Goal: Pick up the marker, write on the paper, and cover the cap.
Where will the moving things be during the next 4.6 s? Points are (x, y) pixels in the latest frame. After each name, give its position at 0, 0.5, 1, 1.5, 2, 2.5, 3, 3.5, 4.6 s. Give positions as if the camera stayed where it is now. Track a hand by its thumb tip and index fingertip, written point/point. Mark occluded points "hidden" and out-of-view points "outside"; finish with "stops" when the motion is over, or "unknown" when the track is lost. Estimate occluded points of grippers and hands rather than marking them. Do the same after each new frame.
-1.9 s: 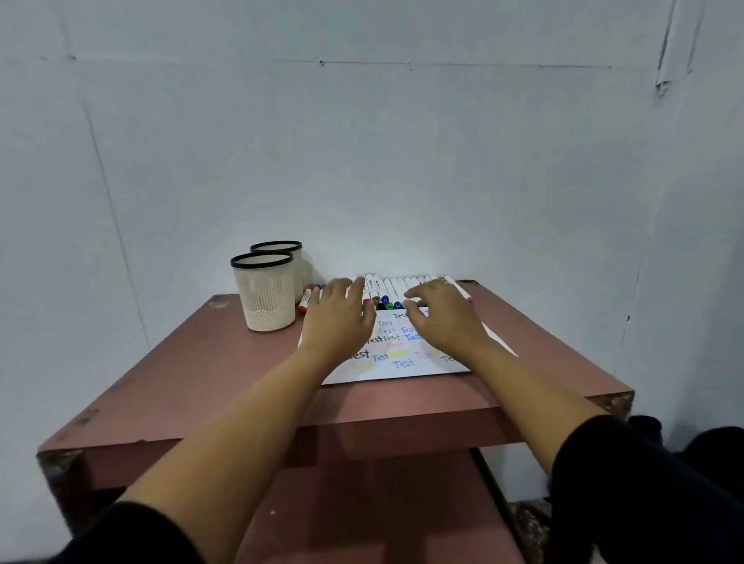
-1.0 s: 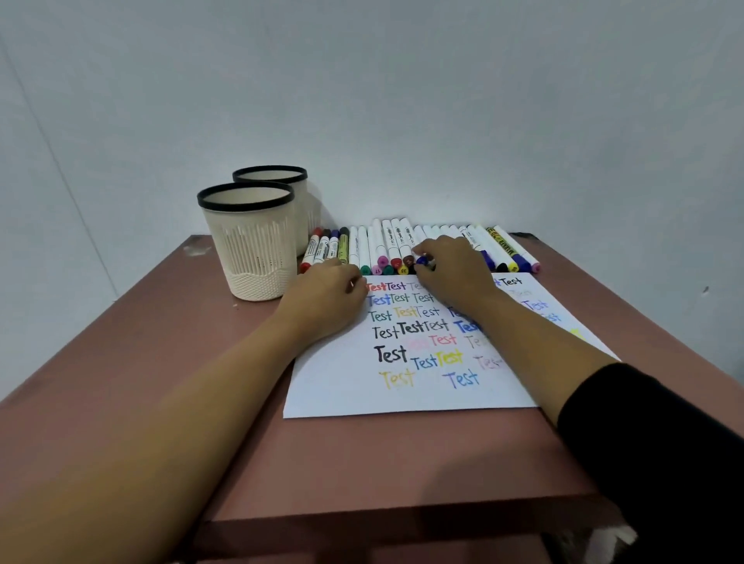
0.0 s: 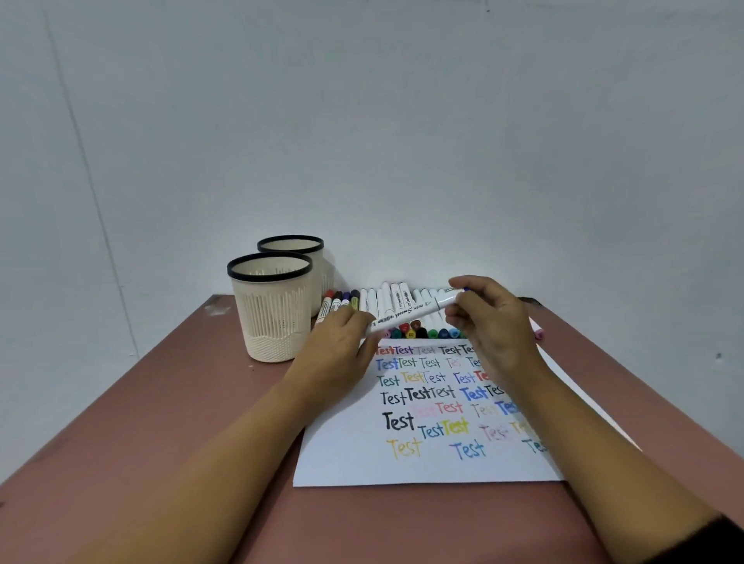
white marker with blue ends: (416, 310) (433, 317) (429, 311) (435, 307) (476, 299) (407, 285) (390, 311) (394, 310) (402, 306)
left hand: (382, 331)/(370, 326) (398, 337)/(392, 328) (410, 332)/(405, 324) (412, 332)/(402, 341) (361, 318)/(361, 312) (340, 357)/(347, 355) (333, 355)/(341, 353) (333, 354)/(345, 349) (333, 355)/(346, 346)
right hand: (456, 295)/(451, 280) (397, 319)/(398, 331) (401, 311)/(402, 324) (406, 305)/(412, 329) (451, 290)/(450, 299) (368, 298)/(370, 299) (357, 321)/(361, 325) (362, 320)/(365, 323) (371, 319)/(374, 325)

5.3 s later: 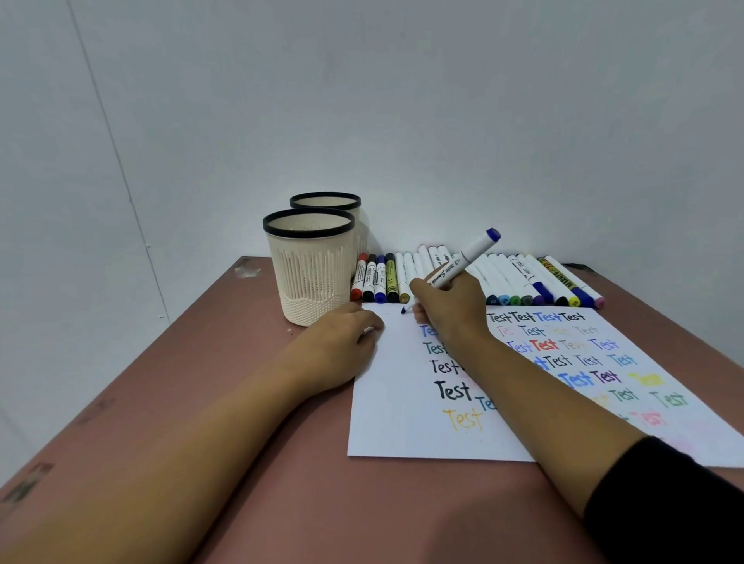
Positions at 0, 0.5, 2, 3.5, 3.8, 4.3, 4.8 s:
white marker with blue ends: (452, 270) (452, 265) (426, 266) (421, 271) (444, 241) (540, 329) outside
left hand: (378, 322)/(387, 315) (381, 325)/(379, 309) (383, 303)/(374, 274) (380, 293)/(379, 288) (387, 274)/(382, 282) (463, 310)/(458, 309) (723, 378)/(692, 313)
right hand: (417, 282)/(421, 289) (415, 281)/(422, 281) (402, 252)/(403, 276) (392, 245)/(389, 305) (402, 227)/(432, 286) (492, 309)/(471, 297) outside/(741, 337)

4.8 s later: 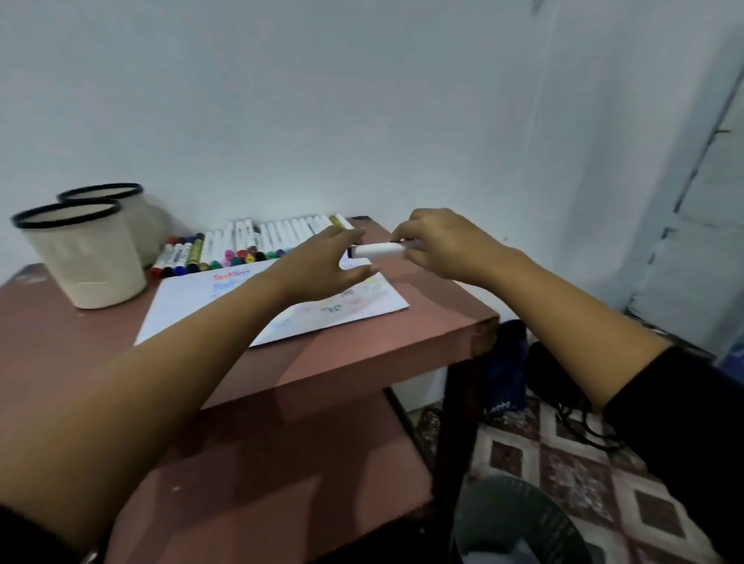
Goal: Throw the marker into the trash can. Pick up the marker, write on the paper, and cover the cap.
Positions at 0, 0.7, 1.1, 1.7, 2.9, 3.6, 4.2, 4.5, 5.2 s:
white marker with blue ends: (395, 249) (693, 359) (663, 451) (562, 539) outside hidden hidden hidden hidden
left hand: (376, 265)/(370, 232) (626, 343)/(606, 285) (602, 449)/(596, 385) (534, 551)/(522, 482) (587, 426)/(565, 363) (537, 271)/(513, 213) (272, 255)/(254, 216) (212, 274)/(211, 280) (211, 280)/(216, 281)
right hand: (403, 245)/(391, 240) (632, 334)/(616, 322) (615, 434)/(600, 422) (550, 551)/(542, 540) (605, 399)/(605, 362) (558, 253)/(557, 215) (302, 246)/(301, 214) (251, 270)/(248, 246) (248, 248)/(249, 248)

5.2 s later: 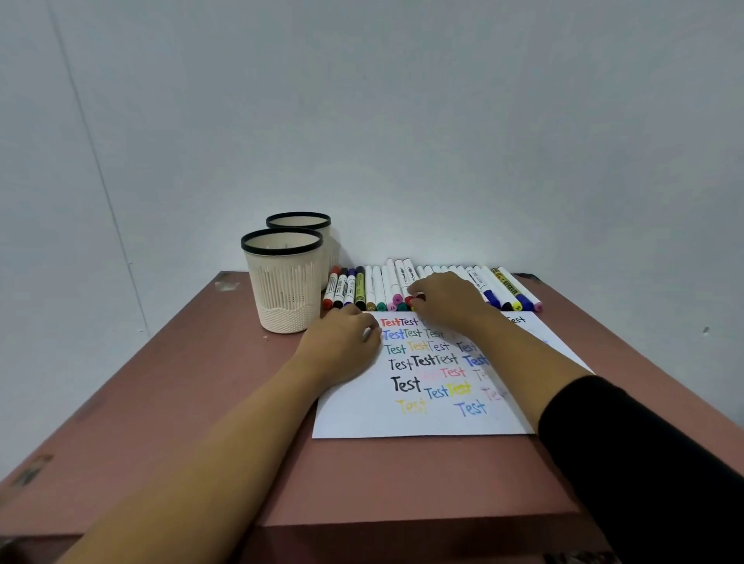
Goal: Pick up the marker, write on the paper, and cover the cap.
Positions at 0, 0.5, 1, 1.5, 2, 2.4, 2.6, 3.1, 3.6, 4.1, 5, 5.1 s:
white marker with brown ends: (412, 277) (443, 261) (421, 297) (436, 300) (438, 296) (470, 290) (468, 281) (413, 284) (399, 291) (399, 292) (408, 287) (408, 287)
left hand: (379, 324)/(379, 323) (374, 310)/(378, 300) (385, 309)/(381, 290) (404, 316)/(395, 310) (408, 316)/(403, 300) (355, 309)/(360, 304) (345, 314)/(354, 310) (337, 313)/(346, 318) (328, 310)/(337, 317) stops
right hand: (414, 294)/(411, 292) (473, 260)/(464, 251) (457, 283)/(453, 272) (413, 295)/(412, 309) (416, 295)/(413, 306) (449, 283)/(449, 291) (426, 287)/(435, 289) (375, 294)/(384, 297) (365, 304)/(378, 308) (367, 304)/(379, 309) (375, 300)/(384, 305) (376, 299)/(383, 305)

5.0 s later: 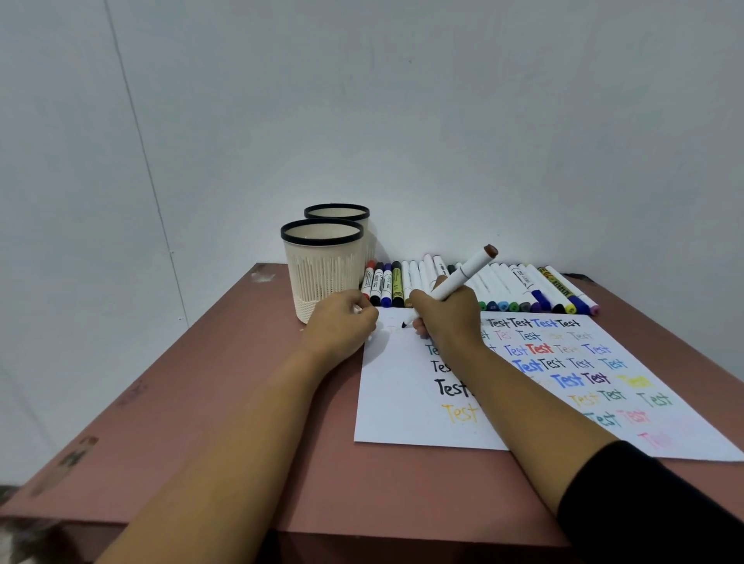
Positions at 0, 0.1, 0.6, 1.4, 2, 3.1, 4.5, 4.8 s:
white marker with brown ends: (452, 284) (452, 284) (458, 284) (471, 281) (489, 269) (452, 279) (433, 283) (437, 300)
left hand: (367, 306)/(375, 316) (367, 306)/(375, 315) (367, 305)/(375, 316) (369, 306)/(376, 314) (379, 295)/(395, 294) (405, 297)/(408, 289) (392, 292)/(401, 299) (403, 297)/(410, 304)
right hand: (416, 297)/(425, 302) (417, 296)/(424, 302) (425, 295)/(431, 301) (434, 290)/(439, 296) (450, 251)/(446, 276) (412, 271)/(424, 289) (430, 287)/(411, 266) (424, 301)/(414, 285)

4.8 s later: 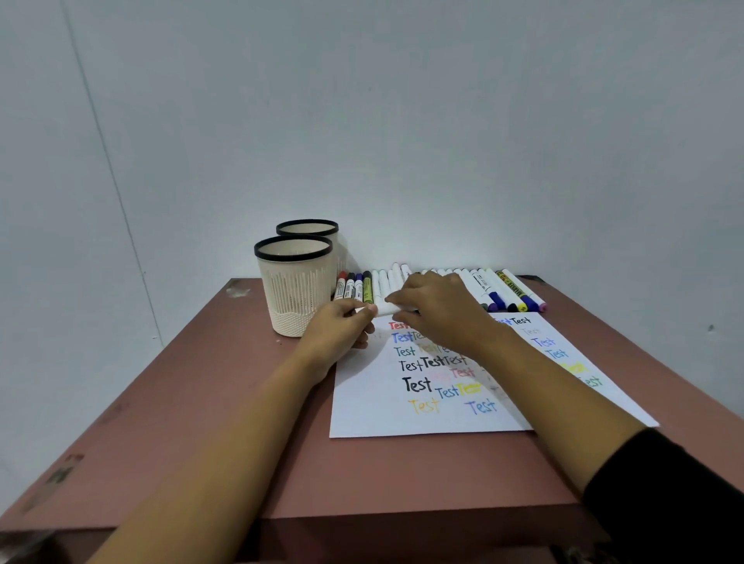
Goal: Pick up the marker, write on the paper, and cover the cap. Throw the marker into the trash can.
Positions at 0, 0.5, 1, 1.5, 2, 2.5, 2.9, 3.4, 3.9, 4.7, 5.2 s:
white marker with brown ends: (401, 306) (479, 319) (718, 356) outside outside outside outside outside outside hidden hidden
left hand: (372, 305)/(379, 311) (441, 333)/(424, 283) (623, 367)/(594, 310) outside outside outside outside outside outside outside outside
right hand: (391, 307)/(382, 293) (469, 320)/(463, 310) (673, 352)/(660, 340) outside outside outside outside outside outside outside outside

